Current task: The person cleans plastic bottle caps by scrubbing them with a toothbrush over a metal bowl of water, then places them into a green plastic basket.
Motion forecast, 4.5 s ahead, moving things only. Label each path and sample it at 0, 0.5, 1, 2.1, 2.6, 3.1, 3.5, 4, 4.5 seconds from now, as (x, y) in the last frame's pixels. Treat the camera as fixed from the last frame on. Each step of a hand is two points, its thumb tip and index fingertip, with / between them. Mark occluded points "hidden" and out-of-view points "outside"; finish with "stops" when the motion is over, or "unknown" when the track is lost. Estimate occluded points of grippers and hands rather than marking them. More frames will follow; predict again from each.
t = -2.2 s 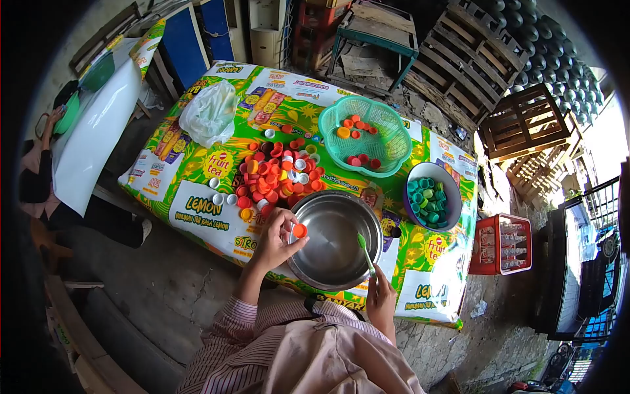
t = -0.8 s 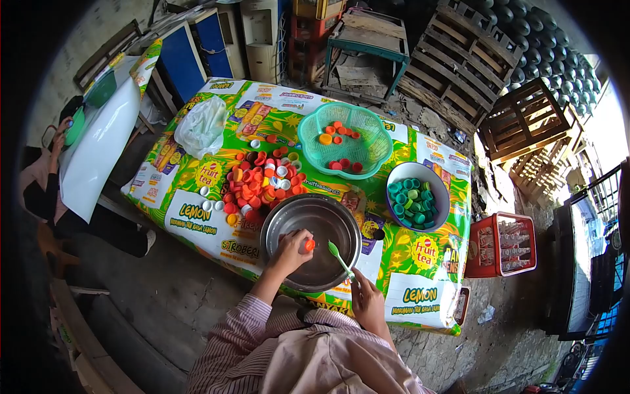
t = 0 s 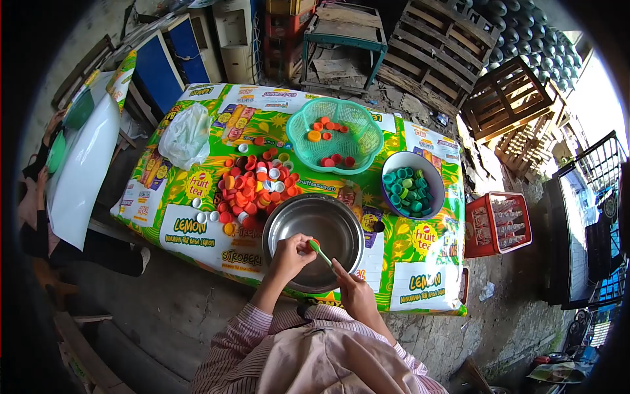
green and white toothbrush: (326, 258) (331, 255) (335, 251) (329, 257) (331, 256) (346, 255) (349, 255) (346, 250) (335, 252)
left hand: (316, 252)/(311, 241) (318, 251)/(311, 242) (317, 250)/(310, 240) (316, 251)/(309, 239) (312, 250)/(310, 235) (326, 251)/(321, 237) (333, 253)/(326, 241) (326, 253)/(317, 242) (318, 252)/(311, 245)
right hand: (339, 281)/(334, 261) (343, 279)/(338, 258) (347, 275)/(343, 252) (347, 279)/(342, 256) (346, 276)/(341, 255) (359, 278)/(356, 257) (368, 275)/(364, 256) (361, 274)/(357, 252) (348, 280)/(343, 256)

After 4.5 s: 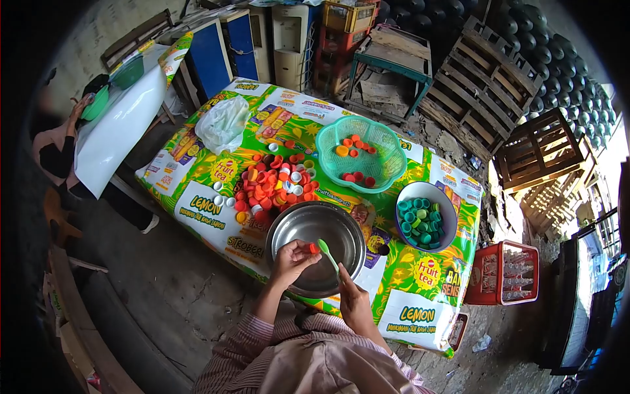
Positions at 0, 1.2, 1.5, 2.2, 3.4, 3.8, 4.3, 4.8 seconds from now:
green and white toothbrush: (333, 261) (323, 255) (326, 258) (337, 259) (332, 267) (332, 269) (334, 269) (318, 257)
orange bottle cap: (313, 248) (312, 237) (312, 236) (320, 247) (308, 258) (311, 238) (335, 140) hidden
left hand: (317, 257)/(312, 249) (309, 242)/(310, 227) (305, 241)/(306, 229) (314, 250)/(310, 232) (306, 257)/(312, 254) (309, 239)/(316, 234) (336, 146)/(337, 138) (262, 225)/(263, 217)
right hand: (339, 291)/(340, 266) (329, 285)/(333, 260) (330, 287)/(333, 262) (345, 288)/(348, 262) (329, 295)/(339, 274) (324, 295)/(342, 279) (328, 292)/(343, 278) (310, 279)/(326, 264)

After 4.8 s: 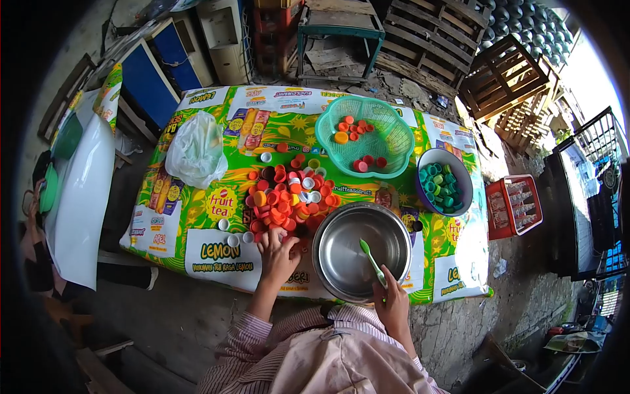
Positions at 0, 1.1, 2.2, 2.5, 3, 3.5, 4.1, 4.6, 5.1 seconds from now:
green and white toothbrush: (374, 263) (408, 265) (393, 259) (391, 261) (391, 260) (393, 263) (387, 267) (396, 266) (383, 274)
orange bottle cap: hidden (358, 264) (365, 254) (369, 254) (371, 256) (369, 259) (368, 252) (369, 261) (373, 263)
left hand: (296, 251)/(295, 242) (357, 268)/(363, 234) (359, 254)/(363, 253) (361, 255)/(366, 254) (365, 258)/(369, 258) (363, 260)/(368, 261) (361, 256)/(367, 256) (375, 267)/(356, 238) (370, 269)/(345, 230)
right hand: (375, 287)/(385, 267) (413, 284)/(418, 266) (405, 281)/(402, 261) (404, 282)/(400, 262) (405, 280)/(403, 259) (405, 283)/(405, 263) (400, 288)/(399, 268) (408, 290)/(406, 268) (402, 290)/(399, 270)

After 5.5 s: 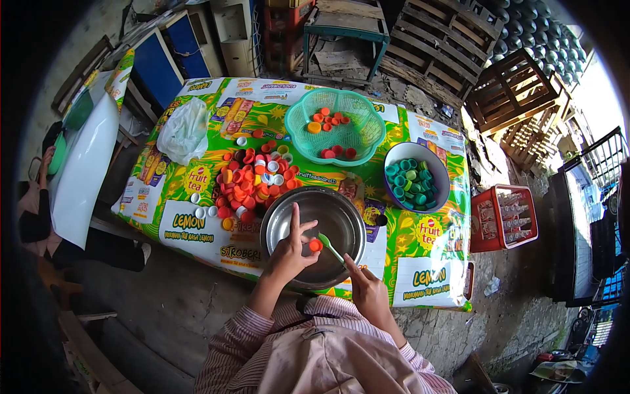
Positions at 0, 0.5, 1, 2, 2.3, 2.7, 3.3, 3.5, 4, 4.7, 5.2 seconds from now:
green and white toothbrush: (337, 254) (330, 255) (336, 254) (308, 255) (299, 254) (295, 250) (330, 255) (346, 258) (365, 262) (342, 253) (337, 252)
orange bottle cap: (315, 245) (312, 243) (308, 212) hidden hidden hidden hidden hidden hidden hidden hidden
orange bottle cap: hidden hidden hidden hidden hidden hidden (246, 219) (282, 233) (315, 248) (315, 241) (312, 244)
left hand: (317, 254)/(291, 204) (314, 251)/(290, 203) (311, 218)/(312, 185) (244, 190)/(243, 174) (245, 229)/(244, 218) (242, 223)/(239, 219) (249, 226)/(242, 206) (283, 240)/(284, 226) (316, 252)/(319, 242) (316, 250)/(311, 216) (315, 251)/(290, 212)
right hand: (351, 278)/(347, 256) (346, 280)/(341, 255) (345, 279)/(345, 256) (311, 281)/(319, 258) (300, 279)/(310, 257) (296, 275)/(304, 253) (331, 280)/(339, 258) (348, 283)/(355, 261) (370, 285)/(376, 263) (354, 277)/(355, 256) (346, 276)/(346, 254)

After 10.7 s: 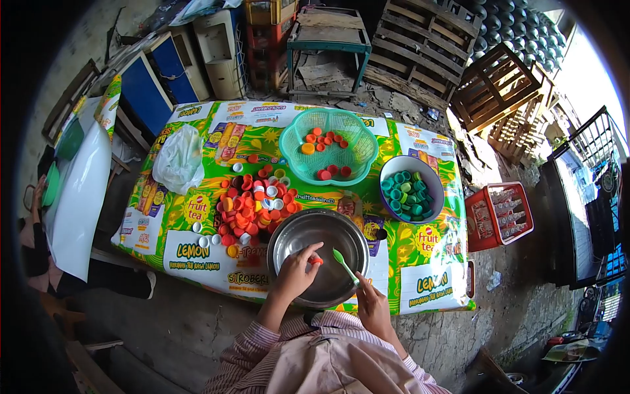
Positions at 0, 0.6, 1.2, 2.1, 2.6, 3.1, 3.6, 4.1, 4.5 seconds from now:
green and white toothbrush: (348, 271) (350, 281) (329, 272) (353, 267) (368, 273) (360, 265) (338, 268) (337, 266) (346, 261)
orange bottle cap: hidden hidden hidden (301, 251) (315, 263) (323, 256) (316, 255) stops
left hand: (319, 263)/(321, 244) (328, 167)/(322, 138) (272, 232)/(272, 218) (304, 259)/(304, 244) (315, 268)/(317, 259) (323, 261)/(321, 258) (309, 259)/(315, 252) stops
right hand: (358, 296)/(358, 272) (350, 303)/(357, 284) (334, 295)/(337, 276) (361, 290)/(361, 271) (378, 294)/(377, 275) (371, 288)/(370, 268) (355, 289)/(349, 268) (355, 286)/(348, 264) (357, 287)/(354, 266)

